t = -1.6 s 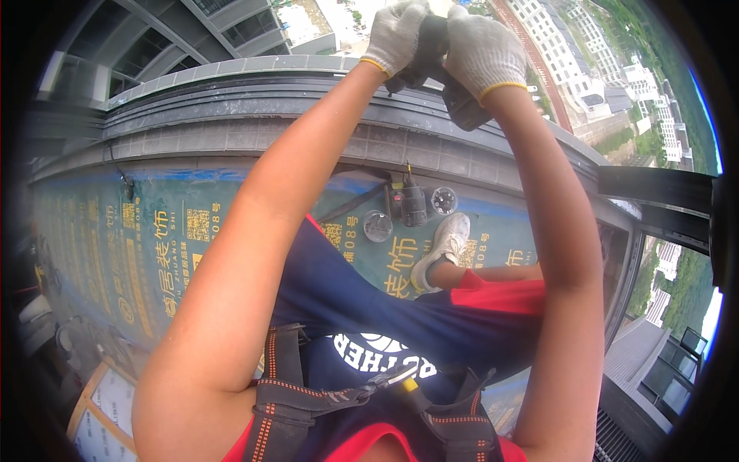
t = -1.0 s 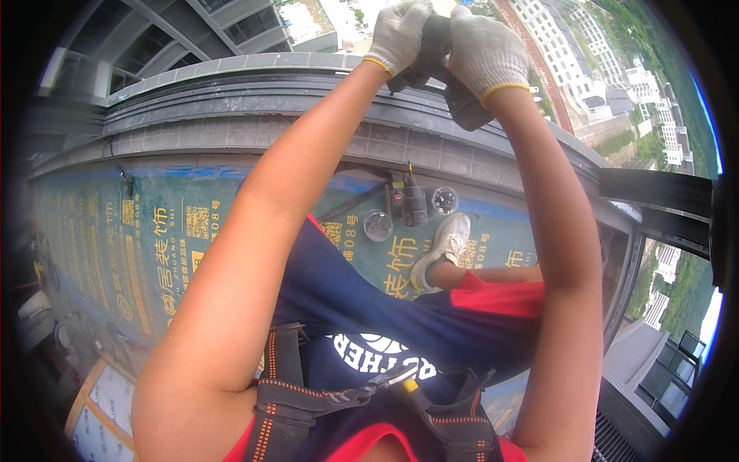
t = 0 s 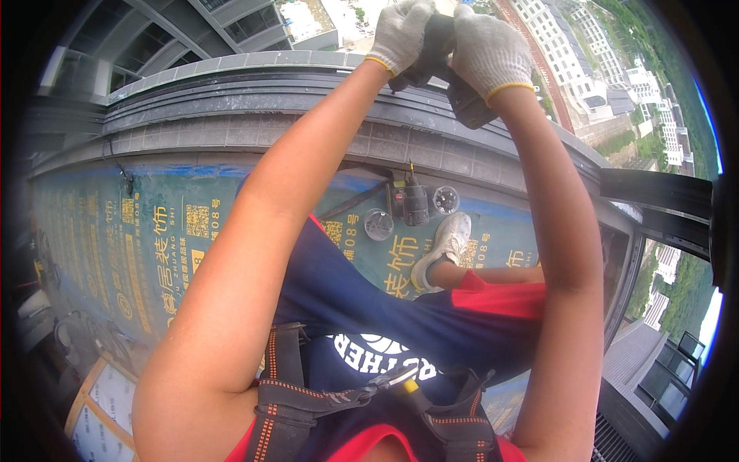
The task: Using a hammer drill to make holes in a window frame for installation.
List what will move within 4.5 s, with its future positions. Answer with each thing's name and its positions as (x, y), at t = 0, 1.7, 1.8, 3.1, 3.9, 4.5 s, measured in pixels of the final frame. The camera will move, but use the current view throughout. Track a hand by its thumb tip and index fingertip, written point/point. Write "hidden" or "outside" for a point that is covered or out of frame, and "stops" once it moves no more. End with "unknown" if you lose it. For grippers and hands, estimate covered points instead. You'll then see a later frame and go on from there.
large dark hammer drill: (436, 54) (433, 60) (435, 60) (460, 42) (523, 39) (263, 114)
left hand: (425, 5)/(429, 23) (424, 9)/(430, 23) (426, 9)/(432, 23) outside unknown
right hand: (462, 48)/(464, 29) (457, 53)/(464, 33) (460, 52)/(465, 33) (476, 22)/(479, 14) unknown

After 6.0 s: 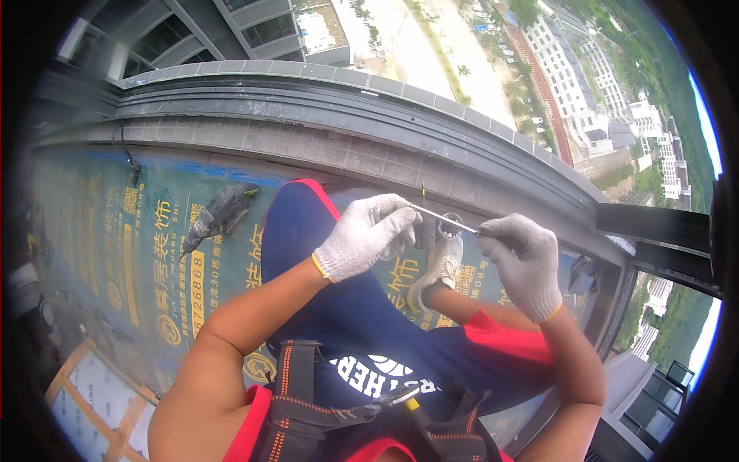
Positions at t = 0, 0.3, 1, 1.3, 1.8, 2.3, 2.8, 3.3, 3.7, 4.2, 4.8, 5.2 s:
hammer with yellow and green handle: (540, 285) (540, 285) (540, 285) (540, 285) (540, 285) (540, 285) (540, 285) (540, 285) (540, 285) (559, 177) (422, 137) (421, 137)
long metal anchor screw: (445, 219) (449, 226) (405, 107) (413, 113) hidden hidden hidden hidden hidden (413, 117) stops
left hand: (409, 213)/(418, 221) (410, 213)/(417, 226) (395, 97)/(391, 94) (409, 100)/(401, 99) (420, 106)/(413, 103) (410, 114)/(404, 109) (417, 106)/(409, 69) (405, 110)/(396, 92) (404, 101)/(399, 89) (344, 89)/(338, 76) stops
right hand: (483, 242)/(484, 228) (488, 239)/(489, 223) (490, 234)/(494, 217) (497, 240)/(501, 221) (496, 238)/(500, 219) (578, 215)/(580, 197) (517, 307)/(522, 310) (483, 305)/(487, 312) (504, 304)/(503, 312) (553, 230)/(542, 237) (412, 173)/(404, 190) (412, 173)/(402, 190)

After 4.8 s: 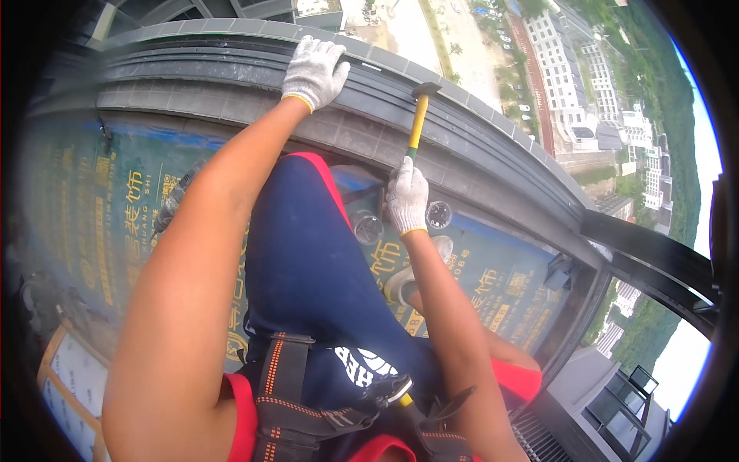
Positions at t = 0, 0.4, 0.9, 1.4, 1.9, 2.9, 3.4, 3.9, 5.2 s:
cordless screwdriver with yellow bit: (410, 215) (410, 215) (410, 215) (410, 215) (410, 215) (402, 208) (454, 171) (447, 91) (437, 85)
hammer with yellow and green handle: (419, 121) (419, 121) (519, 187) (465, 247) hidden hidden hidden (455, 231) (455, 231)
left hand: (346, 63)/(342, 49) (344, 64)/(338, 50) (343, 63)/(341, 49) (334, 58)/(336, 41) (371, 100)/(354, 66) (383, 111)/(362, 74) (391, 116)/(366, 74) (392, 116)/(366, 74) (372, 124)/(364, 80)
right hand: (405, 159)/(394, 175) (405, 158)/(391, 174) (523, 222)/(522, 238) (472, 279)/(476, 279) (494, 228)/(492, 226) (391, 222)/(393, 204) (435, 182)/(433, 167) (444, 110)/(448, 103) (444, 106)/(440, 96)

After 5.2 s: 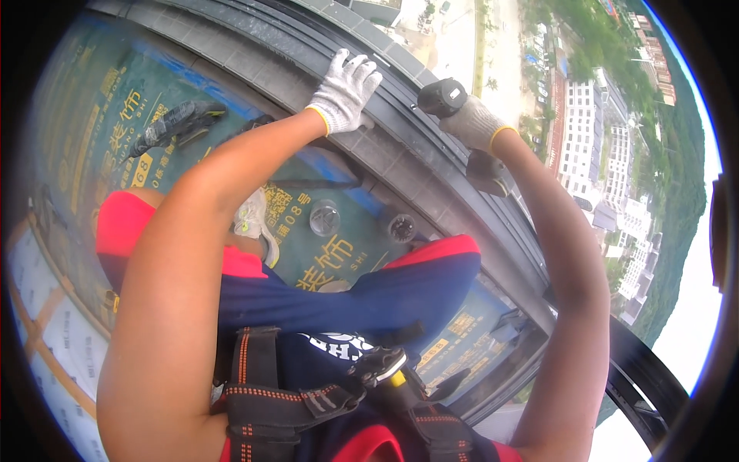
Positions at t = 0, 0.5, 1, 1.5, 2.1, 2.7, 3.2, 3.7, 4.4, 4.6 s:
cordless screwdriver with yellow bit: (443, 99) (435, 88) (421, 78) (416, 77) (418, 79) (417, 78) (417, 75) (409, 76) (450, 89) (453, 95)
clear plastic cup of long screws: (401, 228) (401, 228) (403, 226) (387, 213) (276, 153) (296, 170) (294, 164) (294, 163) (117, 73) (120, 71)
clear plastic cup of small fasteners: (324, 218) (324, 218) (324, 218) (324, 218) (324, 218) (324, 218) (315, 203) (304, 197) (136, 100) (135, 96)
left hand: (367, 119)/(375, 73) (371, 128)/(383, 87) (389, 243)/(402, 209) (387, 227)/(388, 195) (295, 161)/(263, 137) (324, 206)/(296, 174) (294, 182)/(293, 169) (293, 178)/(298, 163) (122, 91)/(119, 84) (131, 79)/(129, 74)
right hand: (443, 123)/(444, 112) (444, 120)/(439, 115) (430, 100)/(432, 93) (431, 96)/(428, 83) (426, 101)/(431, 93) (432, 98)/(434, 96) (424, 98)/(428, 87) (423, 97)/(418, 80) (446, 107)/(445, 95) (464, 114)/(455, 102)

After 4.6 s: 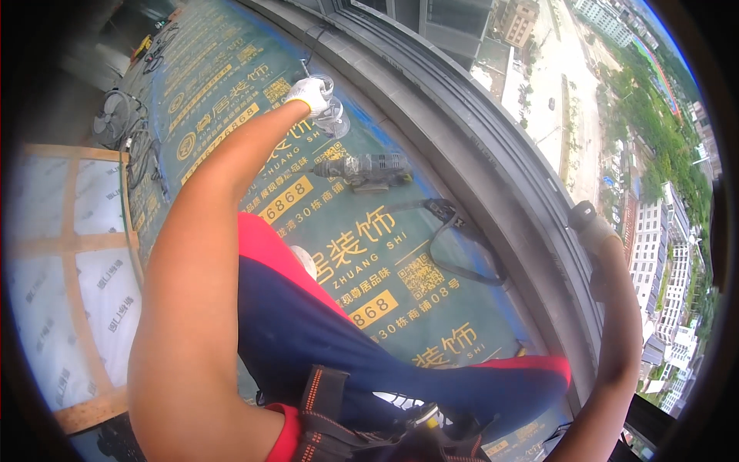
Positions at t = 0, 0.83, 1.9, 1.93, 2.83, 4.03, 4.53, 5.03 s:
large dark hammer drill: (369, 170) (369, 170) (302, 105) (303, 103) (296, 99) (304, 105) (300, 104) (313, 104)
cordless screwdriver with yellow bit: (583, 218) (426, 240) (344, 148) (351, 150) stops
hammer with yellow and green handle: (515, 353) (515, 353) (515, 353) (515, 353) (508, 347) (386, 156) stops
clear plastic cup of long screws: (321, 87) (286, 74) stops
clear plastic cup of small fasteners: (331, 119) (299, 83) (302, 72) stops
left hand: (329, 101)/(325, 96) (306, 84)/(304, 77) (308, 117)/(316, 90) (301, 113)/(307, 87) (290, 106)/(284, 82) (304, 113)/(297, 90) (298, 112)/(290, 90) (305, 113)/(298, 90)
right hand: (587, 235)/(581, 225) (432, 267)/(448, 265) (366, 186)/(383, 172) (377, 190)/(394, 178) (483, 357)/(494, 367) (520, 211)/(521, 217) (514, 223)/(510, 220) (497, 221)/(502, 232)

